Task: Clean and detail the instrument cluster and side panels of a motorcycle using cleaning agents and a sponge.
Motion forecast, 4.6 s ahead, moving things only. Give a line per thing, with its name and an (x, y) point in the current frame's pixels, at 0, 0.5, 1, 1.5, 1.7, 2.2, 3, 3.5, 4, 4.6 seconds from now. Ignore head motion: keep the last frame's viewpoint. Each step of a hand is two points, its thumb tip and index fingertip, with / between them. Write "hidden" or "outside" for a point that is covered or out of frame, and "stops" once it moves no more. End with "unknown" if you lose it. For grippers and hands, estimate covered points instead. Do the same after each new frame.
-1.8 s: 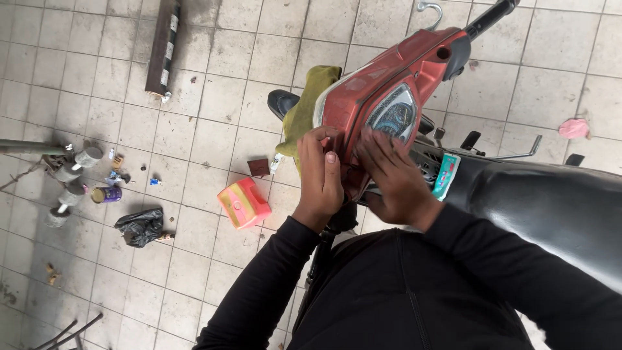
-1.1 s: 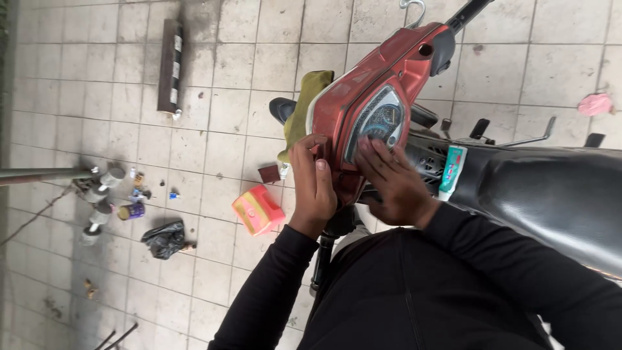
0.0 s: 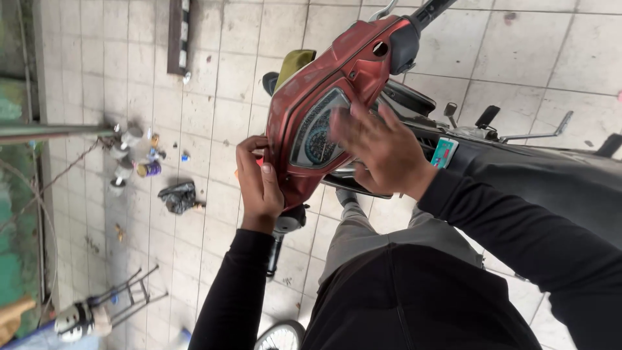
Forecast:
small pink rag: (338, 119) (324, 107) (315, 114) (334, 115) (346, 89) (327, 105) (322, 118) (321, 127) (320, 137) (337, 106)
left hand: (266, 161)/(265, 139) (269, 164)/(264, 143) (261, 158)/(267, 135) (268, 153)/(276, 130) (262, 157)/(272, 133) (233, 160)/(251, 135) (233, 161)/(249, 135) (247, 155)/(256, 129) (266, 150)/(273, 126) (277, 152)/(280, 127)
right hand: (358, 161)/(330, 129) (338, 158)/(321, 119) (314, 168)/(305, 126) (331, 170)/(320, 127) (343, 137)/(341, 90) (324, 158)/(320, 110) (315, 174)/(315, 124) (315, 189)/(312, 136) (325, 191)/(313, 145) (338, 160)/(324, 116)

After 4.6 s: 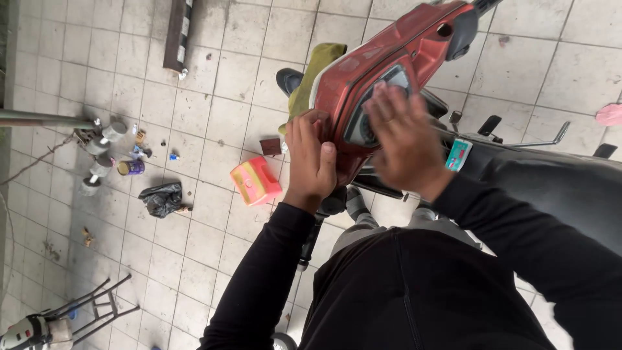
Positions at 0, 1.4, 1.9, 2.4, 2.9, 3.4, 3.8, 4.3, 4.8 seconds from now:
small pink rag: (383, 92) (383, 117) (390, 102) (400, 72) (387, 67) (397, 85) (391, 81) (358, 119) (386, 115)
right hand: (379, 151)/(369, 103) (392, 166)/(380, 121) (397, 153)/(372, 119) (398, 131)/(386, 84) (387, 122)/(376, 78) (395, 145)/(389, 92) (386, 139)/(385, 84) (369, 171)/(351, 120) (392, 156)/(375, 128)

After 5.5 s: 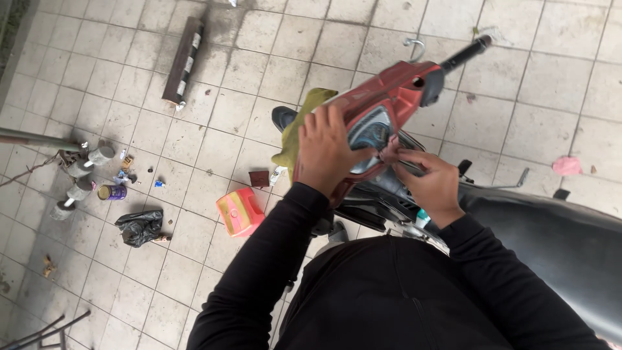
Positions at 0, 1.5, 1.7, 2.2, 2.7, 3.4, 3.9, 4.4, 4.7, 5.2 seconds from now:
small pink rag: (390, 150) hidden (384, 145) (410, 143) (473, 245) (582, 345) (578, 323) (525, 290) (427, 276) (323, 232)
teal toothpaste tube: (424, 216) (424, 216) (424, 216) (424, 216) (424, 216) (424, 216) (486, 179) (422, 268) (304, 293) (243, 280)
left hand: (372, 154)/(335, 109) (335, 163)/(324, 134) (328, 165)/(317, 137) (319, 169)/(314, 140) (384, 211)/(380, 197) (448, 198)/(424, 192) (449, 199)/(436, 199) (404, 264)/(396, 253) (332, 283)/(329, 272) (247, 259)/(263, 245)
right hand: (395, 165)/(396, 155) (369, 162)/(379, 119) (375, 186)/(358, 153) (383, 173)/(371, 153) (470, 244)/(469, 232) (606, 341)/(603, 328) (607, 323)/(599, 313) (531, 297)/(523, 286) (404, 285)/(400, 279) (286, 243)/(284, 242)

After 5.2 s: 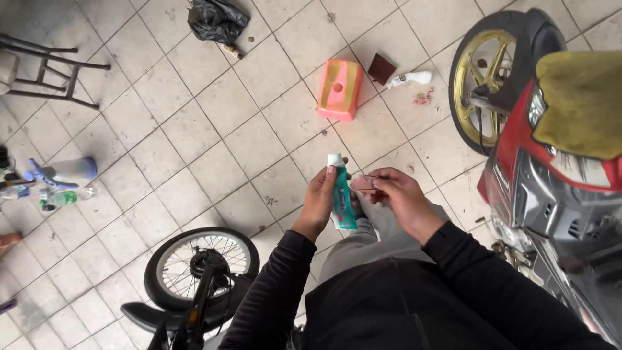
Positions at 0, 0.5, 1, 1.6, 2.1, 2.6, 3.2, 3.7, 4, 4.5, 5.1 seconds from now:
small pink rag: (363, 184) (351, 184) (317, 163) (316, 98) (325, 98) stops
teal toothpaste tube: (341, 194) (341, 193) (313, 147) (320, 93) stops
pink plastic stool: (339, 89) (339, 89) (339, 89) (339, 89) (339, 89) (339, 89) (337, 144) (407, 196) (398, 191) (386, 194) (346, 210)
dark brown sponge: (381, 69) (381, 69) (381, 69) (381, 69) (381, 69) (381, 69) (434, 246) (465, 259) (443, 285) (422, 282) (401, 260)
white plastic bottle: (412, 78) (412, 78) (412, 78) (412, 78) (392, 123) (359, 106) (429, 287) (455, 304) (418, 328) (400, 310) (376, 287)
left hand: (332, 168)/(348, 164) (354, 167)/(349, 163) (320, 123)/(320, 123) (317, 72)/(321, 66) (306, 88)/(317, 70) (294, 115)/(321, 89) (332, 146)/(350, 108) (398, 194)/(433, 160) (397, 183)/(433, 147) (385, 189)/(415, 157) (346, 207)/(366, 183)
right hand: (379, 181)/(373, 178) (361, 164)/(358, 163) (354, 148)/(350, 144) (345, 119)/(349, 113) (367, 109)/(367, 103) (345, 102)/(360, 85) (415, 256)/(452, 262) (444, 277)/(483, 270) (420, 298)/(459, 290) (400, 294)/(435, 291) (396, 268)/(389, 265)

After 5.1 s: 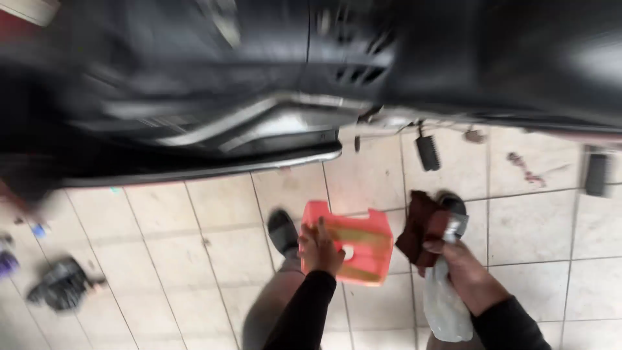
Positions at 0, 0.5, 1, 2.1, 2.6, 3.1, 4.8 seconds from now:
pink plastic stool: (348, 244) (376, 251) (387, 256) hidden (370, 226) stops
dark brown sponge: (421, 231) (455, 196) (393, 193) (293, 205) (119, 269) (199, 208) (358, 216)
white plastic bottle: (447, 287) (499, 239) (443, 215) (416, 224) (450, 236) (460, 213) (439, 173)
left hand: (341, 247)/(319, 213) (368, 271)/(347, 245) (384, 236)/(386, 232) (298, 205)/(291, 186) (114, 327)/(94, 295) (200, 209)/(187, 209) (156, 249)/(104, 217)
right hand: (429, 245)/(426, 247) (464, 241)/(458, 211) (419, 243)/(400, 191) (386, 228)/(362, 196) (412, 247)/(394, 224) (425, 216)/(426, 198) (411, 170)/(391, 149)

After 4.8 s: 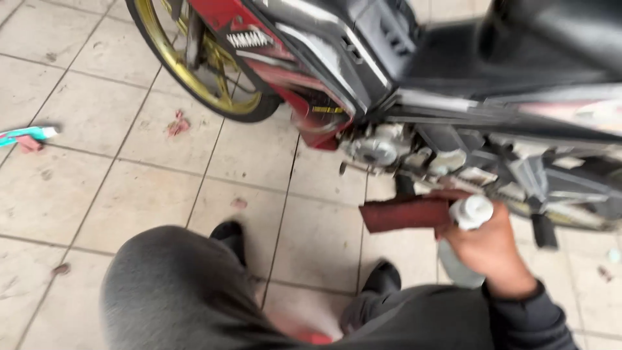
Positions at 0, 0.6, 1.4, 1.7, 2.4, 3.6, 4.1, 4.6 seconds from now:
dark brown sponge: (406, 214) (418, 198) (356, 185) (362, 183) (335, 160) (351, 148) (351, 151) (327, 146)
white plastic bottle: (465, 241) (470, 235) (426, 194) (424, 193) (408, 163) (414, 154) (408, 155) (391, 157)
left hand: (203, 104)/(200, 44) (162, 236)/(155, 193) unknown
right hand: (442, 227)/(435, 196) (448, 215)/(445, 187) (389, 176)/(379, 162) (388, 172)/(382, 161) (372, 156)/(371, 137) (374, 147)/(382, 128) (373, 150)/(380, 132) (374, 155)/(378, 128)

